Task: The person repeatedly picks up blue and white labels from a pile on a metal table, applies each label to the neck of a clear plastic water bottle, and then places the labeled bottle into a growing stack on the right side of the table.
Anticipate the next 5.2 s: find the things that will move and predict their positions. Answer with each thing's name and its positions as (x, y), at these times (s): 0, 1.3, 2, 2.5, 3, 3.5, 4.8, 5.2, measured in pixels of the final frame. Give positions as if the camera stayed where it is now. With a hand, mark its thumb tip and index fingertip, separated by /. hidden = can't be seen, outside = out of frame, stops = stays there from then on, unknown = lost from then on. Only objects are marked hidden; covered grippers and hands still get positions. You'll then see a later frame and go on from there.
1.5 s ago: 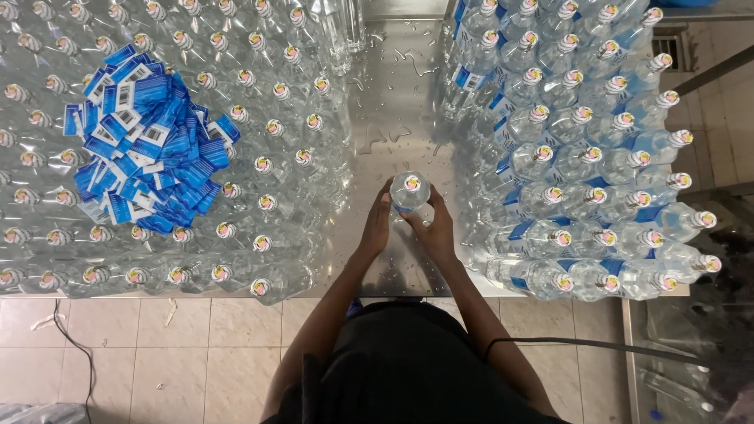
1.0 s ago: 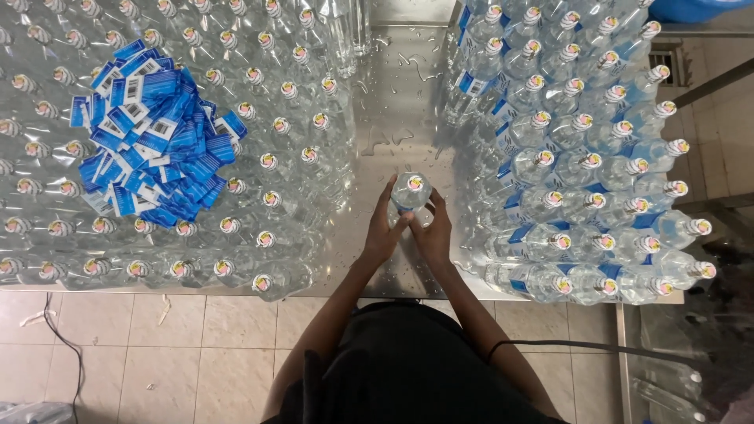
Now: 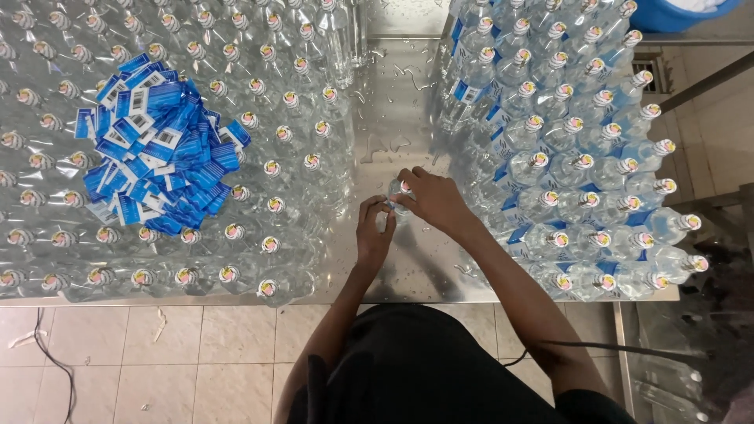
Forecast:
clear water bottle with blue label: (403, 198) (464, 120) stops
clear plastic water bottle: (319, 177) (311, 183) (361, 220) (381, 222) stops
blue and white sleeve label: hidden hidden (168, 211) (263, 202) (348, 227) (393, 225) (407, 279) (401, 287)
left hand: (394, 213)/(389, 213) (199, 219)/(195, 202) (128, 225)/(137, 214) (240, 210)/(238, 207) (343, 210)/(353, 217) (386, 222)/(376, 202) (380, 273)/(386, 272) (371, 266)/(370, 282)
right hand: (396, 196)/(402, 181) (297, 178)/(313, 156) (347, 216)/(362, 195) (342, 220)/(353, 183) (337, 245)/(350, 241) (407, 201)/(415, 203) (414, 263)/(421, 260) (421, 273)/(414, 257)

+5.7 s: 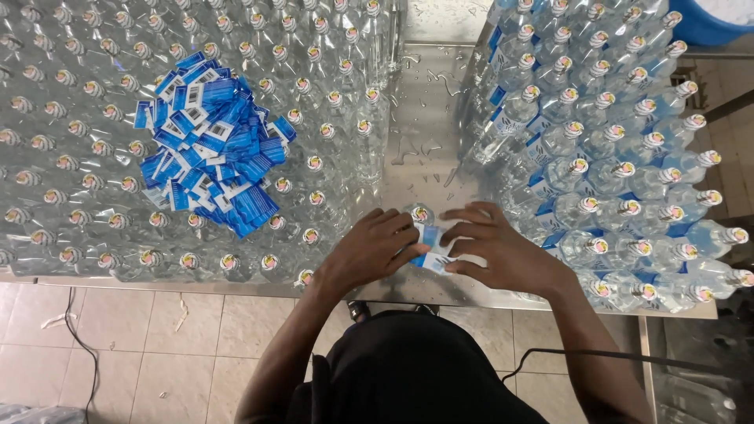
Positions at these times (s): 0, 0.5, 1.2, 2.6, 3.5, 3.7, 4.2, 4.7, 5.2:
blue and white sleeve label: (430, 249) (419, 219) (422, 215) (421, 214) (421, 218) stops
left hand: (428, 247)/(410, 244) (416, 211)/(409, 217) (405, 209)/(415, 183) (408, 208)/(414, 193) (402, 214)/(410, 194) (399, 210)/(410, 194) (406, 217)/(407, 198) (410, 226)/(407, 204) (405, 223)/(408, 203)
right hand: (440, 270)/(453, 263) (428, 239)/(431, 231) (426, 226)/(430, 221) (426, 239)/(428, 229) (434, 211)/(427, 203) (430, 209)/(423, 198) (439, 220)/(430, 203) (438, 228)/(436, 203) (438, 219)/(432, 201)

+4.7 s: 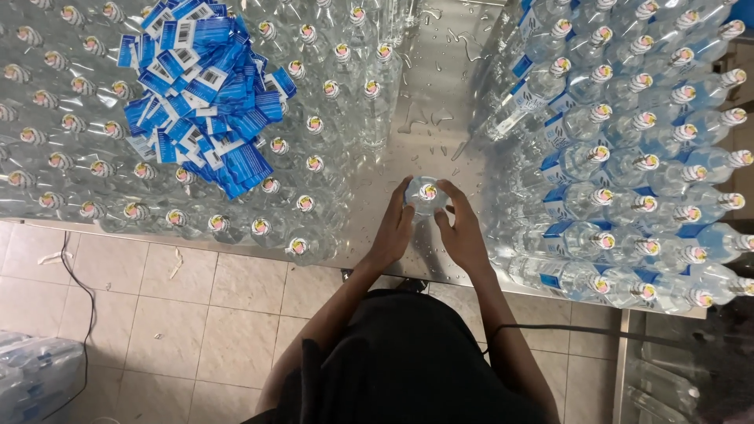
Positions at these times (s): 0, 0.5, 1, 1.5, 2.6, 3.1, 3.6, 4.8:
left hand: (410, 201)/(409, 177) (405, 197)/(411, 176) (406, 204)/(409, 181) (411, 216)/(406, 181) (409, 208)/(412, 183) (412, 213)/(413, 182) (410, 198)/(412, 182) (411, 202)/(424, 183)
right hand: (439, 206)/(440, 179) (440, 197)/(436, 176) (447, 203)/(440, 180) (441, 217)/(446, 184) (452, 202)/(444, 186) (448, 211)/(448, 184) (457, 197)/(445, 185) (453, 192)/(440, 180)

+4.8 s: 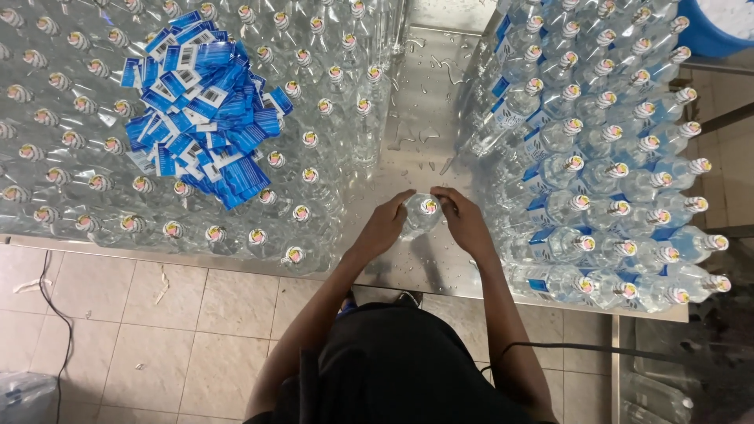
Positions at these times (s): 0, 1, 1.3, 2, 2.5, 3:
left hand: (404, 209)/(415, 191) (402, 219)/(408, 194) (401, 215)/(407, 197) (409, 229)/(406, 196) (399, 218)/(401, 207) (406, 219)/(403, 216)
right hand: (443, 200)/(430, 189) (446, 216)/(437, 196) (447, 214)/(438, 196) (443, 220)/(439, 202) stops

